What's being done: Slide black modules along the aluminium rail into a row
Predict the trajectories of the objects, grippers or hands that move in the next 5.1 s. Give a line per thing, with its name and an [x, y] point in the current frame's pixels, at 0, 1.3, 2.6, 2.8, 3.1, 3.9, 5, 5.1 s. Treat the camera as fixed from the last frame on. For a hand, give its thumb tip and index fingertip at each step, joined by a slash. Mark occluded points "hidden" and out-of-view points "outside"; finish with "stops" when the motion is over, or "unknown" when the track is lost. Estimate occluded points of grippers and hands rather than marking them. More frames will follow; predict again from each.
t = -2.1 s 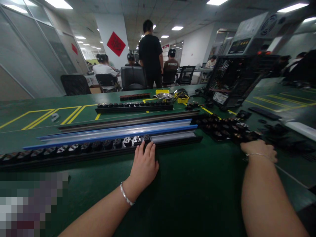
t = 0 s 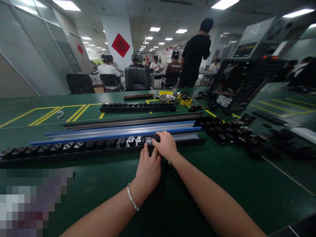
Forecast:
black socket module: [157, 138] [160, 137] [167, 136] [168, 136] [170, 136] [173, 137] [176, 136] [175, 136]
left hand: [159, 162]/[162, 150] [160, 163]/[162, 153] stops
right hand: [154, 139]/[155, 136] [157, 138]/[158, 136] [165, 138]/[164, 135] [166, 138]/[166, 135] [168, 137]/[168, 135] [169, 138]/[172, 136] [172, 137]/[174, 132] [173, 137]/[174, 133]

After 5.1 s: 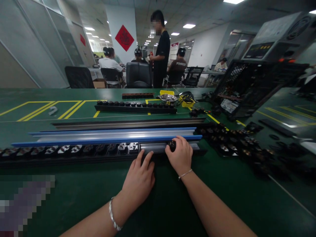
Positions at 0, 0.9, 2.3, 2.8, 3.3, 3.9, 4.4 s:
black socket module: [172, 145] [179, 145] [185, 145] [189, 145] [194, 144] [199, 144] [203, 143]
left hand: [152, 172]/[154, 165] [152, 172]/[154, 164] [156, 170]/[158, 152] stops
right hand: [169, 146]/[172, 141] [176, 145]/[177, 140] [182, 145]/[183, 141] [186, 145]/[188, 141] [191, 144]/[192, 140] [195, 144]/[195, 140] [198, 144]/[199, 140]

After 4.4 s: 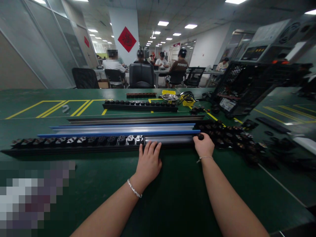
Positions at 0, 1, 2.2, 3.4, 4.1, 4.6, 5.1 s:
black socket module: [201, 137] [210, 137] hidden hidden hidden hidden hidden
black socket module: [139, 139] [139, 139] [139, 139] [145, 139] [147, 138] [152, 138] [155, 138]
left hand: [158, 158]/[161, 144] [158, 158]/[161, 144] [156, 157]/[156, 142] [138, 157]/[138, 144] stops
right hand: [196, 137]/[198, 134] [204, 137]/[208, 134] [181, 139]/[179, 135] [143, 140]/[144, 136] [146, 139]/[146, 136] [151, 139]/[151, 136] [155, 139]/[155, 135]

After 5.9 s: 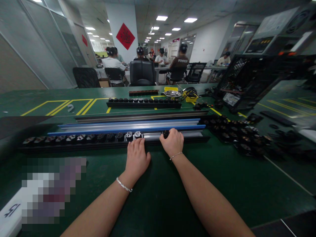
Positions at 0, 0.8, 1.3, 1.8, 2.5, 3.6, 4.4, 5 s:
black socket module: [166, 134] [171, 134] [175, 133] [178, 134] [183, 133] [191, 132] [192, 133] [195, 133]
right hand: [164, 134]/[168, 133] [168, 134]/[172, 134] [172, 134]/[176, 134] [176, 134]/[179, 133] [180, 133]/[184, 132] [188, 133]/[192, 131] [188, 133]/[193, 132] [192, 132]/[197, 131]

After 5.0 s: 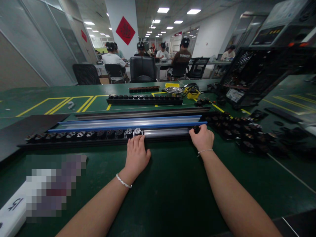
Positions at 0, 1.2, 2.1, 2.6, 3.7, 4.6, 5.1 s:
black socket module: [197, 130] [204, 129] [210, 129] [215, 129] hidden hidden hidden
right hand: [193, 129]/[198, 128] [200, 129]/[205, 128] [206, 129]/[211, 128] [210, 129]/[217, 128] [223, 138]/[231, 135] [183, 138]/[182, 134] [183, 138]/[182, 136]

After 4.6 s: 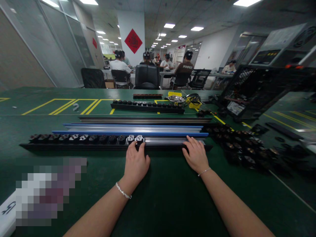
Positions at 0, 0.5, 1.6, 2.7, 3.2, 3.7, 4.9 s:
black socket module: [140, 139] [140, 139] [144, 139] [151, 139] [151, 140] [152, 140] [156, 139]
right hand: [184, 148]/[183, 144] [184, 148]/[183, 145] [184, 147]/[183, 145] [147, 139]/[150, 133] [147, 140]/[151, 137] [150, 140]/[153, 137] [155, 140]/[157, 138]

